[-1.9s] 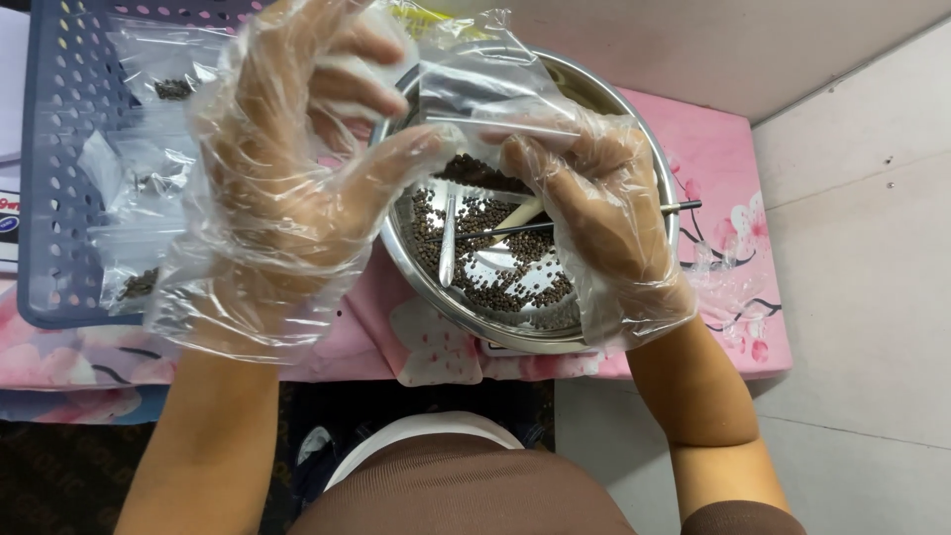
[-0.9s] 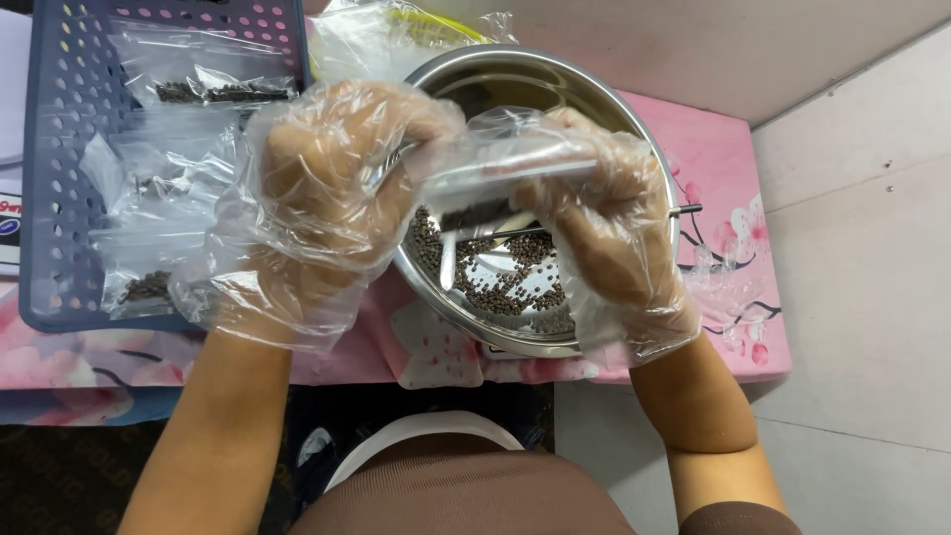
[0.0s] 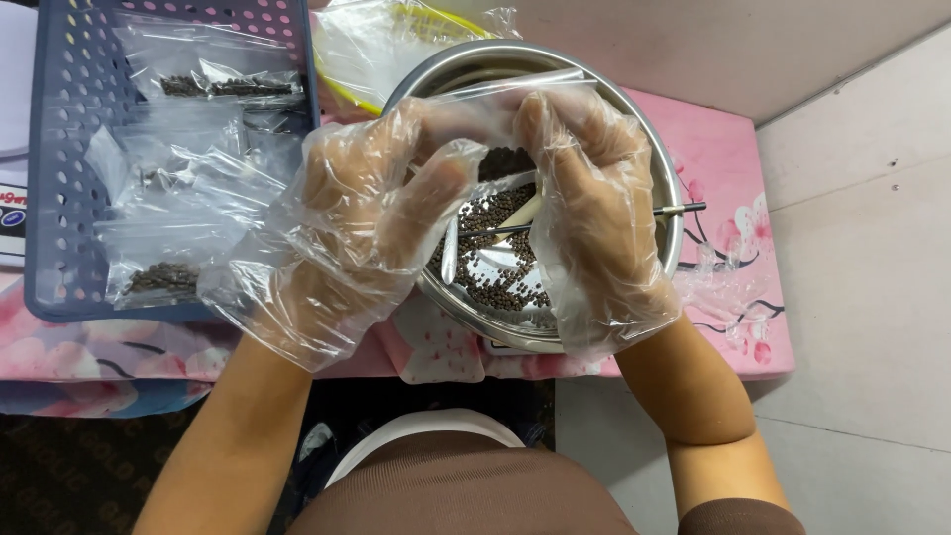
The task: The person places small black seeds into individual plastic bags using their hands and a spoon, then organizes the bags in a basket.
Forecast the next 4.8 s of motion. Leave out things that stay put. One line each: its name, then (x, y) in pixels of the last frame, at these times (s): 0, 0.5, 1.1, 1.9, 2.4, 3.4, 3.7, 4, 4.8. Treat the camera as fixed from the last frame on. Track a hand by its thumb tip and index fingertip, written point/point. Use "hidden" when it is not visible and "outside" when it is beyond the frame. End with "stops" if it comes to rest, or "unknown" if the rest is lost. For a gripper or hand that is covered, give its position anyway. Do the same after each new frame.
clear zip bag of black seeds: (502, 128) (494, 126) (488, 123) (341, 109) (245, 55) (226, 61) (220, 67) (223, 71) (244, 68)
left hand: (448, 143)/(488, 144) (448, 98)/(435, 133) (444, 99)/(434, 135) (267, 84)/(252, 107) (136, 32)/(126, 66) (143, 29)/(119, 14) (146, 40)/(120, 5) (156, 44)/(135, 24) (208, 33)/(180, 13)
right hand: (530, 107)/(500, 107) (536, 108)/(558, 105) (518, 124)/(494, 137) (354, 115)/(384, 121) (164, 25)/outside (212, 39)/(237, 37) (211, 50)/(214, 59) (223, 62)/(226, 64) (168, 36)/(154, 27)

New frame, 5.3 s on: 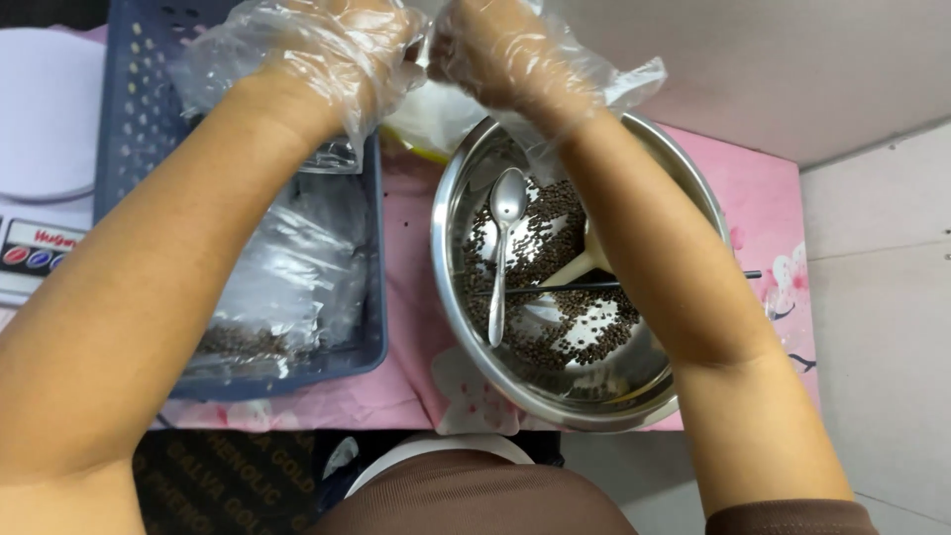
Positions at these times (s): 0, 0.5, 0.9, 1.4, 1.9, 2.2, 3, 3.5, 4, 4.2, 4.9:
clear zip bag of black seeds: (264, 101) (234, 100) stops
empty clear zip bag: hidden hidden (424, 48) (547, 114) (636, 235) (611, 253) (599, 261) (595, 244) (630, 213) (609, 230) (584, 253)
left hand: (414, 79)/(399, 52) (403, 100)/(382, 57) (417, 77)/(397, 34) (521, 86)/(506, 85) (682, 240)/(630, 152) (614, 178)/(592, 192) (593, 234)/(517, 152) (536, 253)/(552, 230) (611, 227)/(590, 171) (610, 227)/(581, 152) (585, 183)/(599, 174)
right hand: (423, 71)/(435, 66) (421, 135)/(416, 110) (451, 67)/(456, 69) (604, 109)/(600, 118) (662, 239)/(640, 228) (622, 272)/(604, 262) (640, 298)/(604, 284) (636, 267)/(612, 275) (606, 330)/(596, 332) (617, 324)/(580, 283) (603, 299)/(581, 270)

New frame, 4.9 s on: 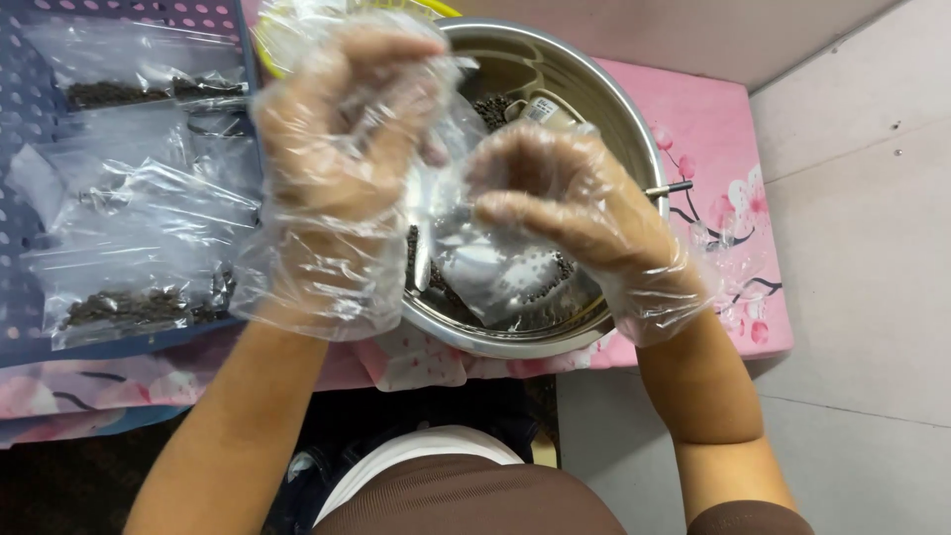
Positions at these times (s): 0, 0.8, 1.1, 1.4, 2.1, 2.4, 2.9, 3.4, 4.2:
empty clear zip bag: (453, 156) (476, 190) (488, 227) (482, 220) (462, 226) (457, 224) (445, 231) (437, 221) (426, 226)
left hand: (433, 73)/(438, 56) (515, 174)/(474, 124) (490, 189)/(469, 208) (452, 170)/(435, 198) (441, 162)/(433, 177) (441, 157)/(433, 169) (451, 152)/(442, 165) (447, 153)/(410, 138) (393, 174)/(376, 214)
right hand: (484, 206)/(467, 184) (504, 177)/(564, 203) (514, 170)/(524, 203) (518, 168)/(539, 194) (526, 198)/(506, 189) (489, 179)/(473, 171) (451, 272)/(447, 252) (450, 241)/(458, 240) (442, 244)/(446, 223)

